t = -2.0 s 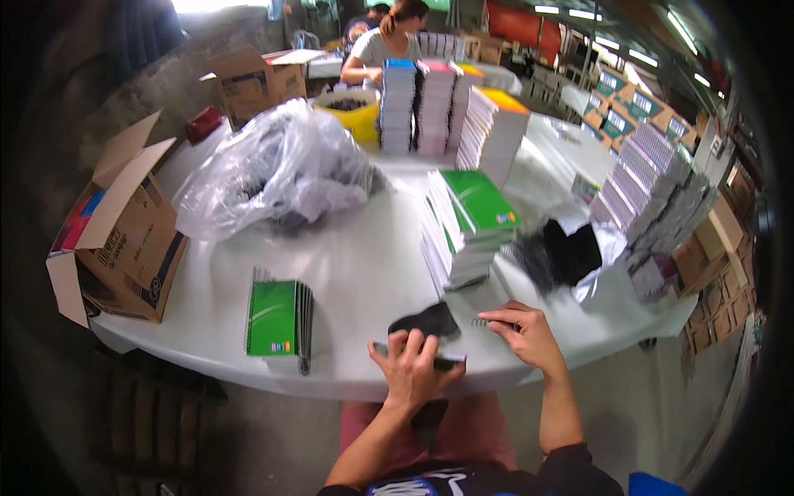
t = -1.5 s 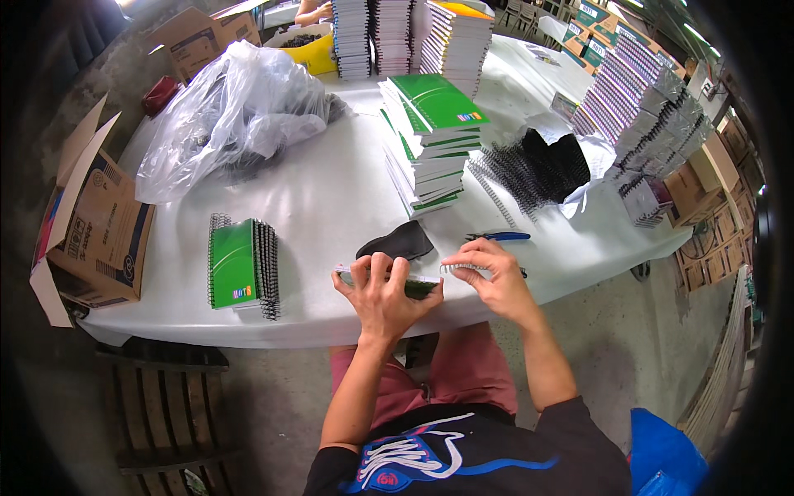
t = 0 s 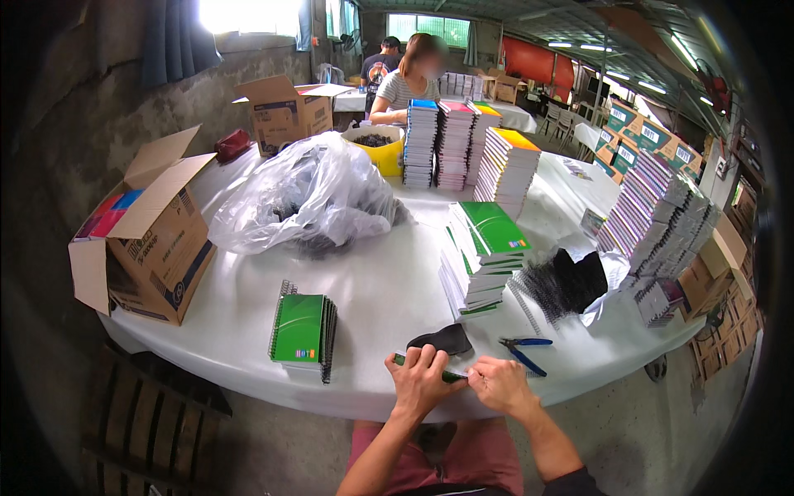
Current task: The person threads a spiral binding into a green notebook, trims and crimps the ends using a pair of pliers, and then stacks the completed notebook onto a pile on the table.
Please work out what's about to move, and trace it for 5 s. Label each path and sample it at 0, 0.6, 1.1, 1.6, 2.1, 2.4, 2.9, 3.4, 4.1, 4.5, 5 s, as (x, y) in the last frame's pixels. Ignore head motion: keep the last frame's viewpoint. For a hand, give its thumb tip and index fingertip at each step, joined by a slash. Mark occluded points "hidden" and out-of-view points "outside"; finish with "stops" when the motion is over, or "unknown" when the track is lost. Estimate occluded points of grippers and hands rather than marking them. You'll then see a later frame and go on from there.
green notebook: (439, 372) (436, 381) (440, 385) (441, 383) (444, 378) (448, 381) (447, 388) (436, 380) (444, 357) (450, 350) (452, 342)
black spiral coil: (478, 378) (474, 392) (480, 400) (468, 395) (474, 389) (470, 388) (461, 392) (446, 369) (455, 343) stops
black rubber pad: (443, 340) (436, 340) (472, 382) (473, 369) (465, 355) (466, 355) (448, 371) (419, 330) stops
blue-handled pliers: (524, 351) (524, 351) (524, 351) (524, 351) (524, 351) (524, 351) (524, 351) (524, 351) (531, 343) (474, 381) (467, 396)
left hand: (467, 377)/(442, 364) (461, 393)/(435, 375) (455, 392)/(431, 374) (456, 391)/(433, 370) (454, 381)/(429, 365) (456, 388)/(418, 351) (453, 392)/(409, 351) (405, 367)/(394, 362) (434, 362)/(422, 353) (445, 367)/(437, 354) (443, 370)/(436, 364)
right hand: (466, 373)/(473, 374) (454, 340)/(440, 329) (475, 383)/(464, 374) (475, 371)/(466, 363) (474, 360)/(461, 349) (463, 362)/(455, 349) (442, 376)/(432, 364) (429, 347)/(419, 323) (524, 358)/(526, 335) (465, 397)/(465, 369) (470, 398)/(457, 387)

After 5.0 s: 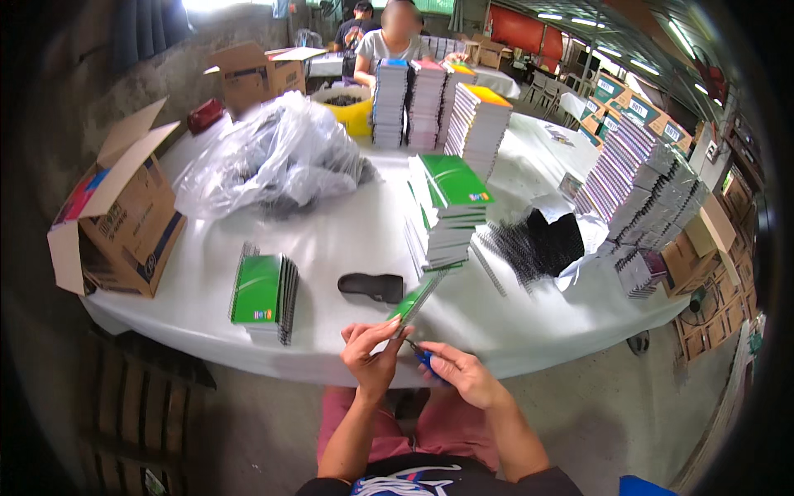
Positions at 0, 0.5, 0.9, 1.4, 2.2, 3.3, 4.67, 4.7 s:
green notebook: (411, 301) (344, 337) (271, 269) (254, 297) (266, 287) (260, 284) stops
green notebook: (455, 180) (455, 180) (455, 180) (455, 180) (455, 180) (460, 175) (387, 330) (381, 331)
black spiral coil: (421, 298) (334, 321) (262, 273) hidden hidden hidden hidden hidden
blue-handled pliers: (428, 360) (484, 304) stops
left hand: (404, 331)/(395, 324) (302, 355)/(286, 342) (232, 328)/(214, 311) (224, 321)/(228, 304) (239, 301)/(244, 288) (213, 327)/(189, 321) (414, 335)/(382, 316) (410, 334)/(377, 317)
right hand: (432, 361)/(420, 349) (394, 315)/(396, 279) (304, 221)/(299, 203) (231, 280)/(214, 262) (283, 240)/(273, 246) (471, 183)/(491, 181) (495, 228)/(495, 206) (487, 228)/(488, 204)

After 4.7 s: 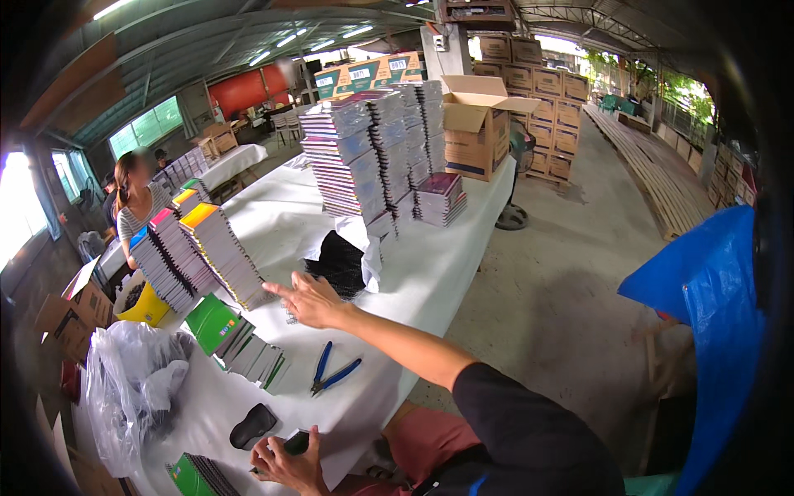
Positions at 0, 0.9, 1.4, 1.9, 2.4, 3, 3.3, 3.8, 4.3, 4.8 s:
black spiral coil: hidden (321, 404) (321, 416) (331, 426) (338, 424) (349, 415) (352, 419) (307, 424) (314, 409) (315, 413)
black rubber pad: (253, 425) (253, 425) (253, 425) (251, 425) (325, 408) (316, 418) (318, 431) (285, 423) (286, 412) (286, 412)
left hand: (308, 431)/(277, 439) (321, 422)/(299, 435) (326, 419)/(296, 434) (324, 438)/(293, 449) (325, 436)/(297, 451) (326, 437)/(297, 447) (325, 440)/(295, 448) (314, 429)/(286, 440) (304, 431)/(287, 431) (312, 426)/(289, 436)
right hand: (282, 309)/(268, 291) (321, 419)/(305, 414) (315, 413)/(298, 411) (281, 410)/(263, 412) (312, 407)/(301, 409) (316, 412)/(302, 420) (315, 425)/(301, 432) (304, 430)/(276, 413) (299, 448)/(298, 423) (298, 428)/(311, 422)

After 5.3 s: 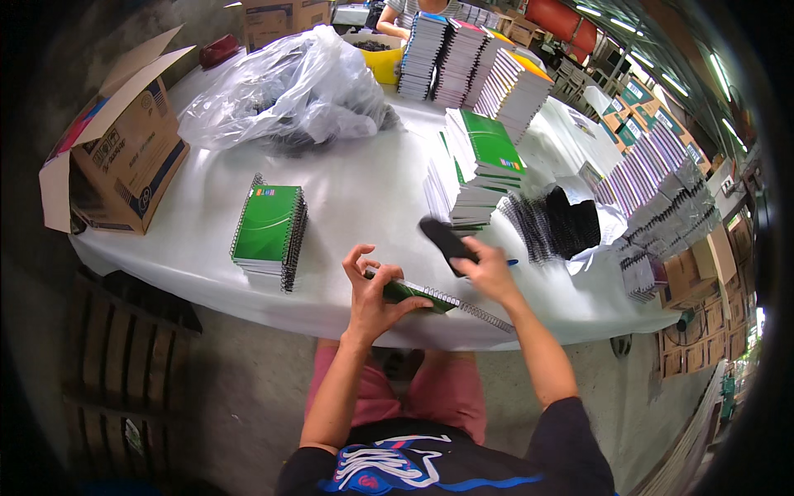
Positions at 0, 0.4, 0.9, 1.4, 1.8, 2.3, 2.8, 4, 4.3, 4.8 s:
green notebook: (409, 294) (397, 292) (409, 294) (412, 297) (427, 281) (444, 275) (453, 281) (439, 272) (388, 261) (269, 223)
black spiral coil: (462, 305) (457, 319) (433, 303) (425, 289) (435, 275) (469, 269) (481, 270) (442, 250) (382, 231) (249, 214)
black rubber pad: (448, 243) (430, 295) (420, 262) (405, 251) (420, 252) stops
blue-handled pliers: (510, 264) (510, 264) (510, 264) (510, 264) (509, 281) (542, 314) (522, 320) (518, 292) stops
left hand: (430, 305)/(399, 279) (424, 308)/(396, 282) (425, 307)/(377, 265) (394, 278)/(374, 258) (404, 281)/(396, 270) (456, 282)/(443, 267) (462, 282)/(450, 276) (393, 254)/(380, 242) (317, 265)/(312, 242) (236, 250)/(232, 241)
right hand: (456, 263)/(453, 252) (443, 290)/(429, 281) (435, 266)/(423, 256) (431, 262)/(415, 242) (488, 298)/(493, 262) (500, 314)/(512, 280) (479, 330)/(485, 297) (510, 298)/(517, 277) (472, 281)/(466, 233) (291, 198)/(289, 174)

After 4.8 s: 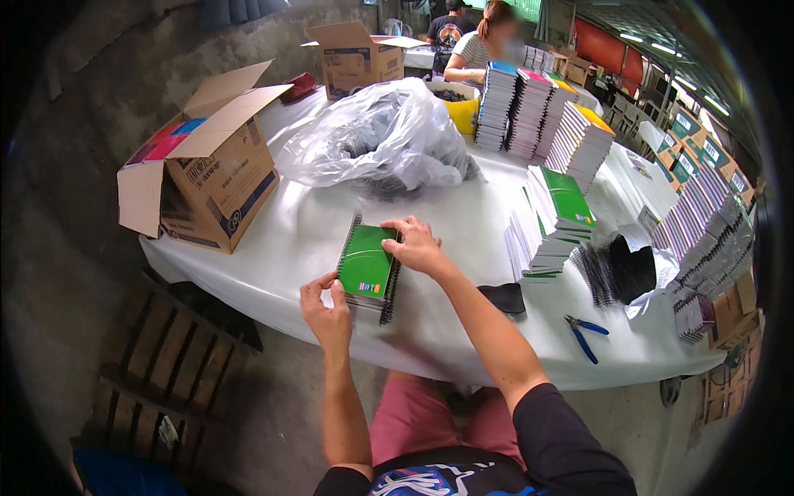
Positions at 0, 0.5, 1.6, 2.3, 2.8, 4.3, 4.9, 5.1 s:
green notebook: (567, 197) (567, 197) (495, 312) (458, 319) (466, 319) (469, 331) (479, 330) (482, 327)
black spiral coil: hidden hidden hidden hidden (554, 334) (525, 335) (535, 333) (541, 328)
left hand: (333, 282)/(329, 273) (311, 280)/(307, 268) (481, 309)/(491, 300) (490, 324)/(471, 313) (498, 326)/(470, 312) (505, 339)/(487, 320) (510, 334)/(497, 321) (514, 330)/(498, 318)
right hand: (386, 240)/(384, 217) (392, 219)/(402, 194) (560, 307)/(569, 274) (600, 256)/(604, 224) (520, 326)/(514, 317) (512, 344)/(510, 329) (522, 338)/(519, 323) (528, 329)/(523, 320)

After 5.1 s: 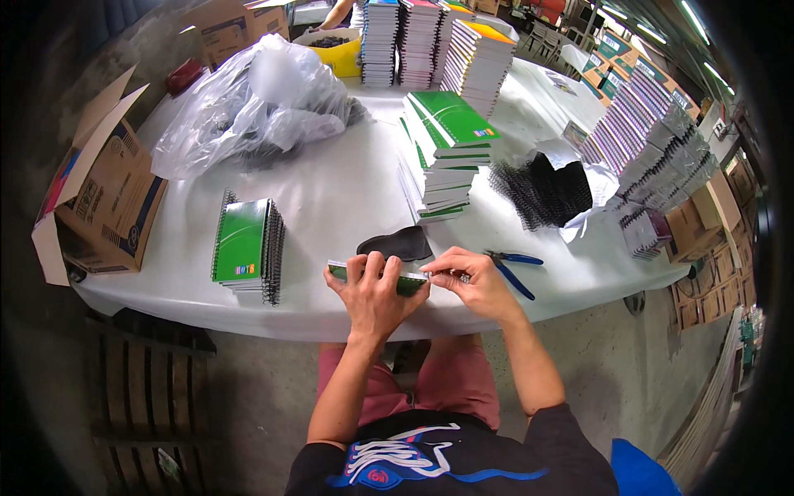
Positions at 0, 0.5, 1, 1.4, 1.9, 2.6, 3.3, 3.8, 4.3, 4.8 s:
green notebook: (392, 280) (393, 281) (395, 282) (394, 282) (382, 294) (383, 293) (386, 291) (394, 293) (379, 283) (385, 271)
black spiral coil: (449, 275) (444, 280) (432, 281) (430, 280) (436, 304) (440, 301) (427, 302) (412, 298) (391, 273) (400, 262)
black rubber pad: (396, 244) (396, 244) (396, 244) (396, 244) (380, 245) (434, 276) (394, 281) (386, 255) (374, 247) (378, 244)
left hand: (421, 281)/(397, 272) (421, 282)/(396, 274) (424, 290)/(391, 270) (419, 282)/(390, 273) (409, 300)/(372, 279) (409, 302)/(371, 283) (407, 298)/(354, 260) (410, 303)/(355, 259) (342, 275)/(332, 272) (377, 275)/(357, 261)
right hand: (433, 279)/(424, 269) (432, 280)/(422, 273) (438, 285)/(436, 275) (420, 274)/(430, 279) (406, 256)/(388, 240) (438, 280)/(422, 273) (408, 276)/(390, 267) (395, 262)/(383, 249) (410, 254)/(386, 231) (504, 287)/(510, 255)

